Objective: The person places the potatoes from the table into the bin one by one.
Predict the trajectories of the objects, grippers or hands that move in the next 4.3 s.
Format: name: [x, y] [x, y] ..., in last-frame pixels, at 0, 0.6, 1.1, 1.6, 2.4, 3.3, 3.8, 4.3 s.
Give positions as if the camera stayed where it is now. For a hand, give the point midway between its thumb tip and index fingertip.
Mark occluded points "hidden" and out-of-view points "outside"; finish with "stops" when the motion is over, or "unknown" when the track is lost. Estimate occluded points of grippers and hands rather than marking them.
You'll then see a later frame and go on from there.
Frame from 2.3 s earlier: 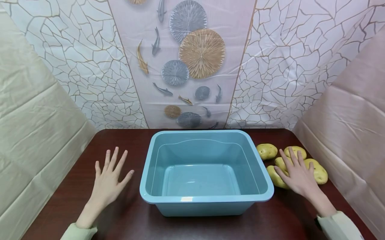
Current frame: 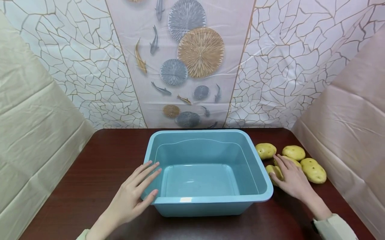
right hand: [274, 163] [273, 166] [272, 168] [272, 170] [270, 173] [270, 172] [271, 172] [273, 170]

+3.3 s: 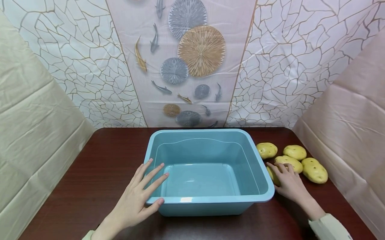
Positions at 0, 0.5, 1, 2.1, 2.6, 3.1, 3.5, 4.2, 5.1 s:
yellow potato: [276, 176] [276, 175] [277, 173] [280, 165] [278, 162] [278, 158] [277, 155] [275, 150] [267, 148]
right hand: [272, 172] [272, 171] [274, 170] [278, 163] [277, 159] [276, 156] [275, 153] [272, 149] [265, 147]

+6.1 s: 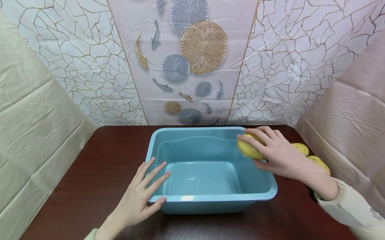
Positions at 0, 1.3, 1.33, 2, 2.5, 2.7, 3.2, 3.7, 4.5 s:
yellow potato: [251, 147] [233, 154] [233, 154] [226, 156] [218, 158] [216, 160] [214, 164] stops
right hand: [249, 148] [231, 156] [231, 156] [225, 161] [218, 162] [216, 165] [214, 168] stops

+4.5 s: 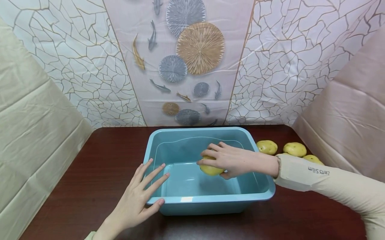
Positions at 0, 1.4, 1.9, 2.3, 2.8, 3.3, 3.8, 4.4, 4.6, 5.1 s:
yellow potato: [212, 165] [176, 193] stops
right hand: [212, 169] [216, 167] [220, 163] [223, 162] [226, 161] [230, 160] [235, 157] [244, 150] [246, 149] [252, 146]

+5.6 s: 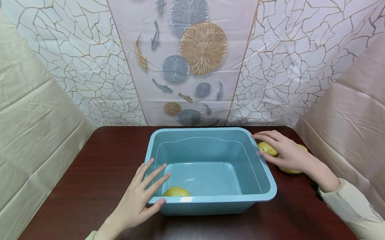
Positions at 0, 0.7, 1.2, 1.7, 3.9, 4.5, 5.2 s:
right hand: [259, 145] [268, 142] [272, 143] [272, 143] [268, 147] [266, 149] [265, 151]

